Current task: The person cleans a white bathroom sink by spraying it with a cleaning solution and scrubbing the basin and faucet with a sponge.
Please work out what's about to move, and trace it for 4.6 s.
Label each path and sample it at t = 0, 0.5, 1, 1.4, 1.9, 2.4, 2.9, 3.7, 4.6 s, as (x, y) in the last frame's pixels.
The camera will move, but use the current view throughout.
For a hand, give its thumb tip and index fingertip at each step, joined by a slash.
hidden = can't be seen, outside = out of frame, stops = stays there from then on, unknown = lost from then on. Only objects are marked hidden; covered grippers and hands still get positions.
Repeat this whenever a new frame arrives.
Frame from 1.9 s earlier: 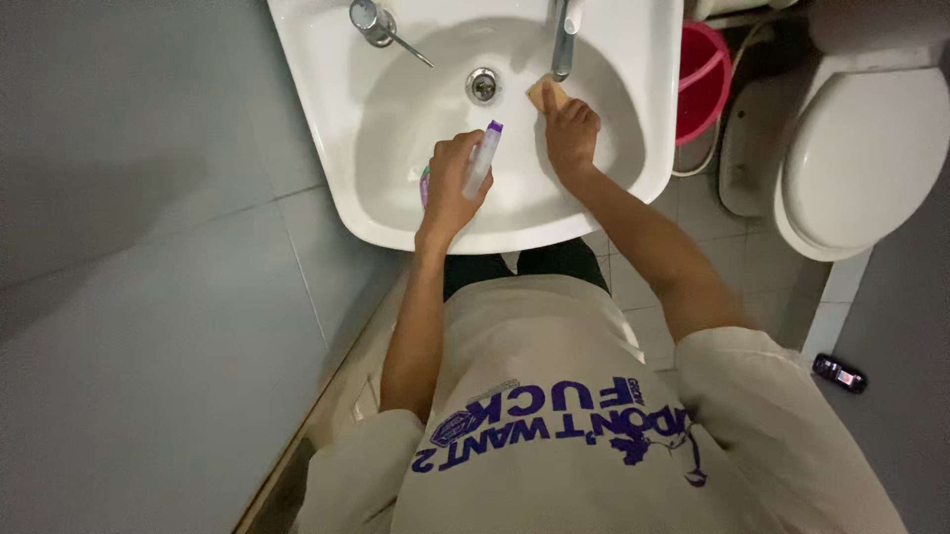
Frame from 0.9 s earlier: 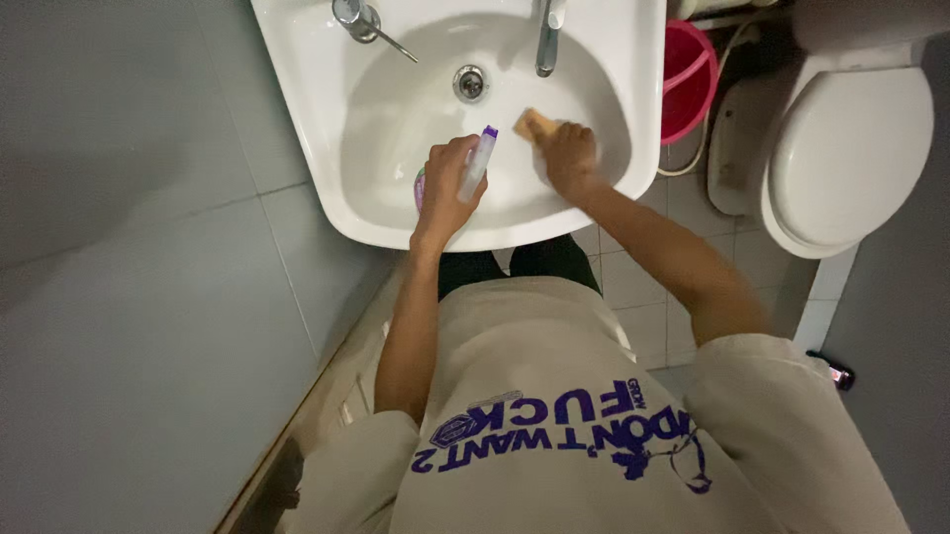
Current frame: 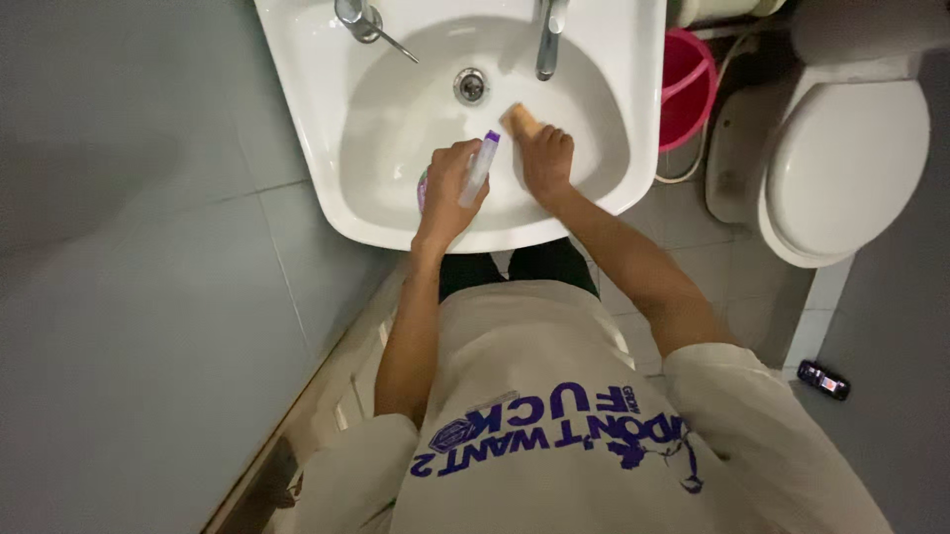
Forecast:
tan scrubbing sponge brush: (525, 126) (530, 126) (551, 83) (508, 70) (556, 89) (528, 78) (559, 93) (544, 75) (540, 80)
right hand: (534, 147)/(518, 111) (528, 130)/(516, 141) (542, 76)/(531, 70) (512, 50)/(501, 63) (545, 78)/(534, 73) (510, 62)/(529, 66) (552, 81)/(568, 89) (539, 70)/(533, 74) (532, 69)/(538, 82)

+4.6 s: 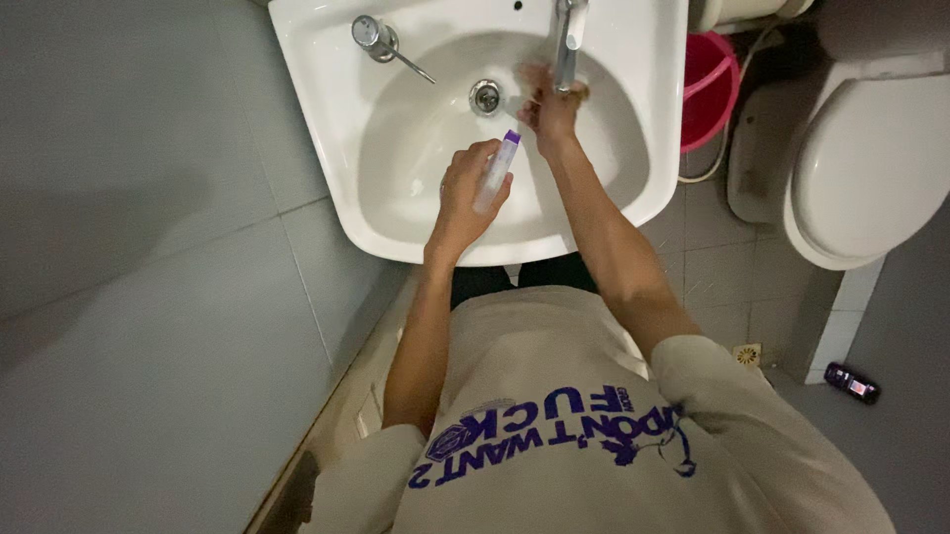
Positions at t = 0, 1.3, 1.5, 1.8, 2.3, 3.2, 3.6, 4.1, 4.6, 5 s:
clear spray bottle with purple nozzle: (482, 179) (471, 186) (468, 184) (472, 186) (497, 198) (532, 207) (533, 204) (525, 204) (509, 209) (503, 206)
tan scrubbing sponge brush: (557, 83) (527, 78) (523, 75) (525, 73) (571, 139) (570, 187) (565, 180) (576, 162) (584, 132) (570, 114)
left hand: (510, 179)/(501, 144) (499, 183)/(489, 150) (498, 181)/(487, 148) (499, 183)/(490, 148) (523, 201)/(522, 166) (555, 219)/(570, 194) (557, 211)/(566, 184) (540, 212)/(553, 180) (526, 217)/(534, 184) (521, 213)/(528, 179)
right hand: (549, 72)/(555, 85) (528, 67)/(519, 84) (524, 63)/(518, 83) (529, 63)/(517, 76) (575, 127)/(554, 137) (576, 179)/(544, 169) (559, 171)/(543, 171) (573, 152)/(573, 154) (588, 123)/(582, 134) (569, 101)/(560, 110)

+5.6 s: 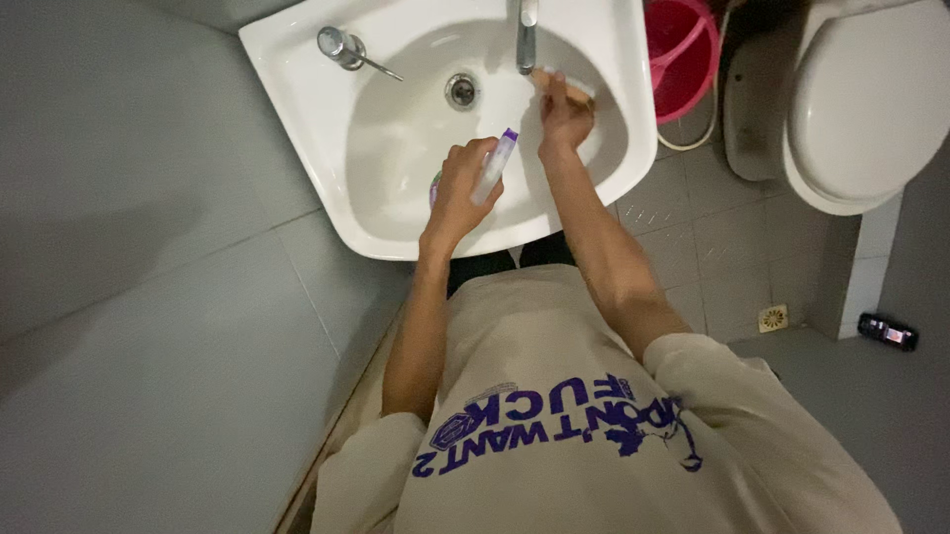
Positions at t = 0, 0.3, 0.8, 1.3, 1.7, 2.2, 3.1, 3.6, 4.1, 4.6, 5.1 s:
tan scrubbing sponge brush: (563, 89) (548, 75) (575, 109) (565, 82) (586, 113) (567, 78) (578, 98) (560, 63) (582, 87) (575, 69) (575, 74)
right hand: (560, 75)/(558, 92) (538, 64)/(549, 72) (565, 97)/(586, 116) (541, 76)/(575, 81) (567, 97)/(606, 108) (565, 79)/(567, 77) (575, 90)/(568, 91) (545, 72)/(545, 63) (574, 84)/(582, 83) (556, 65)/(571, 61) (565, 70)/(575, 70)

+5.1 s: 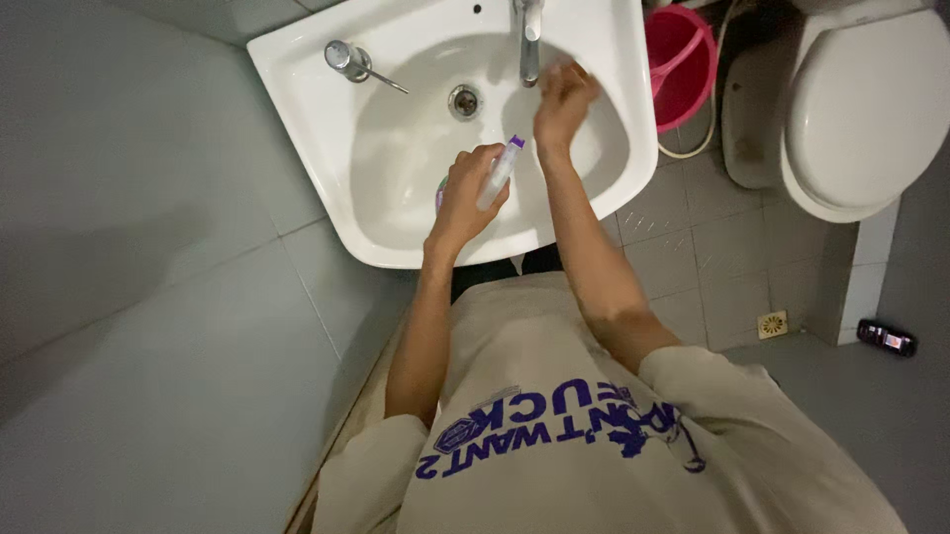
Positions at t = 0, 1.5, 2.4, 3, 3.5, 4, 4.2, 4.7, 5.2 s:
clear spray bottle with purple nozzle: (484, 179) (482, 176) (494, 193) (521, 210) (506, 210) (492, 200) (496, 198) (495, 199) (488, 205)
tan scrubbing sponge brush: (568, 77) (585, 104) (550, 178) (527, 229) (539, 231) (598, 148) (589, 114) (609, 86) hidden
left hand: (507, 187)/(504, 151) (504, 181)/(502, 145) (521, 203)/(531, 169) (553, 223)/(556, 198) (525, 220)/(540, 204) (509, 210)/(524, 180) (517, 205)/(528, 175) (515, 206)/(525, 175) (510, 213)/(517, 180)
right hand: (559, 74)/(568, 73) (582, 91)/(573, 92) (546, 164)/(536, 176) (540, 212)/(528, 210) (547, 216)/(543, 220) (604, 160)/(602, 132) (604, 116)/(587, 97) (615, 115)/(613, 107) (621, 141)/(622, 135)

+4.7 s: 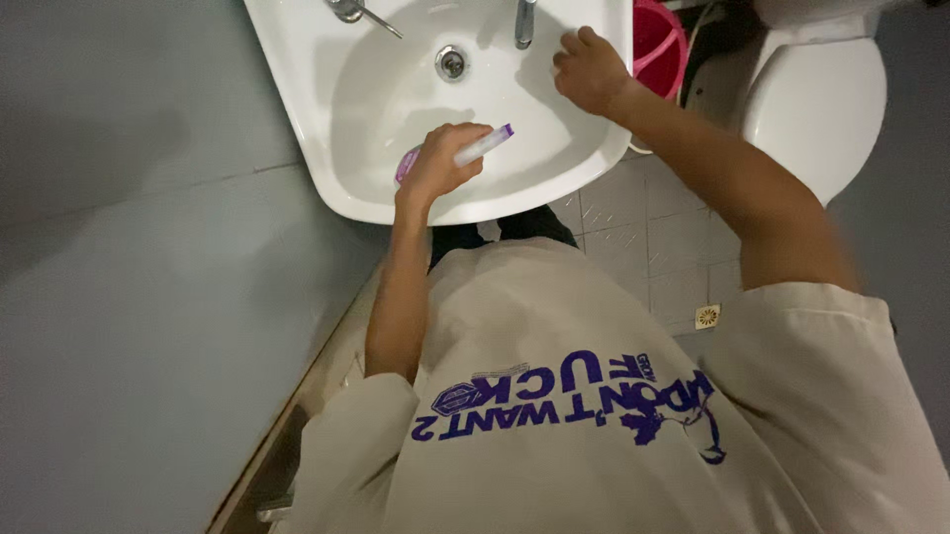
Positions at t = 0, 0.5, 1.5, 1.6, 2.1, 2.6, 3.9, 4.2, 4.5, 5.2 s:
clear spray bottle with purple nozzle: (459, 154) (452, 159) (451, 161) (451, 162) (451, 164) (451, 164) (465, 162) (476, 160) stops
tan scrubbing sponge brush: (574, 56) hidden hidden hidden hidden hidden (533, 174) (503, 203) (512, 209) (514, 215)
left hand: (479, 163)/(489, 131) (473, 170)/(481, 135) (470, 169)/(481, 137) (471, 170)/(480, 138) (469, 174)/(481, 145) (473, 175)/(484, 143) (483, 169)/(500, 150) (492, 172)/(512, 148) (498, 171)/(512, 152) (498, 164)/(508, 143)
right hand: (580, 85)/(579, 78) (585, 112)/(587, 107) (577, 143)/(581, 133) (579, 148)/(584, 143) (577, 149)/(583, 147) (562, 158)/(572, 146) (523, 185)/(521, 165) (497, 219)/(501, 192) (510, 226)/(514, 196) (512, 229)/(516, 202)

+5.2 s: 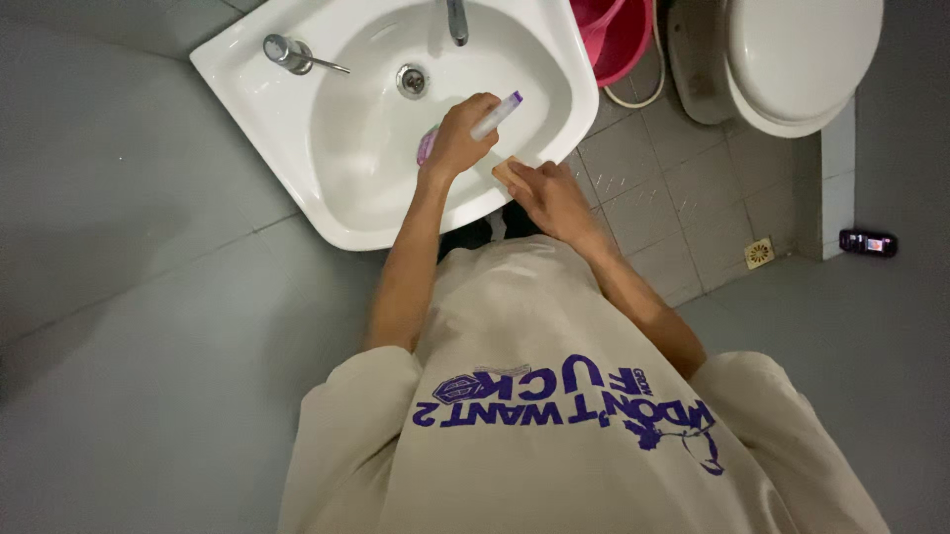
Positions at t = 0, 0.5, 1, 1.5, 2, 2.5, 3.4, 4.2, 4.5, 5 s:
clear spray bottle with purple nozzle: (472, 129) (466, 145) (453, 138) (448, 137) stops
tan scrubbing sponge brush: (512, 177) (518, 184) (560, 78) (548, 77) (520, 139) hidden hidden hidden (556, 65) (546, 48)
left hand: (491, 129)/(499, 107) (485, 150)/(499, 133) (467, 148)/(484, 129) (466, 146)/(476, 120) (463, 143)/(474, 117) (461, 144)/(472, 121) (461, 149)/(473, 123) (461, 146)/(472, 119) stops
right hand: (512, 190)/(513, 164) (514, 193)/(506, 172) (555, 94)/(565, 82) (552, 94)/(552, 81) (523, 146)/(533, 145) (552, 134)/(560, 131) (549, 70)/(554, 56) (556, 68)/(554, 45) (567, 88)/(566, 73) (560, 73)/(552, 51)

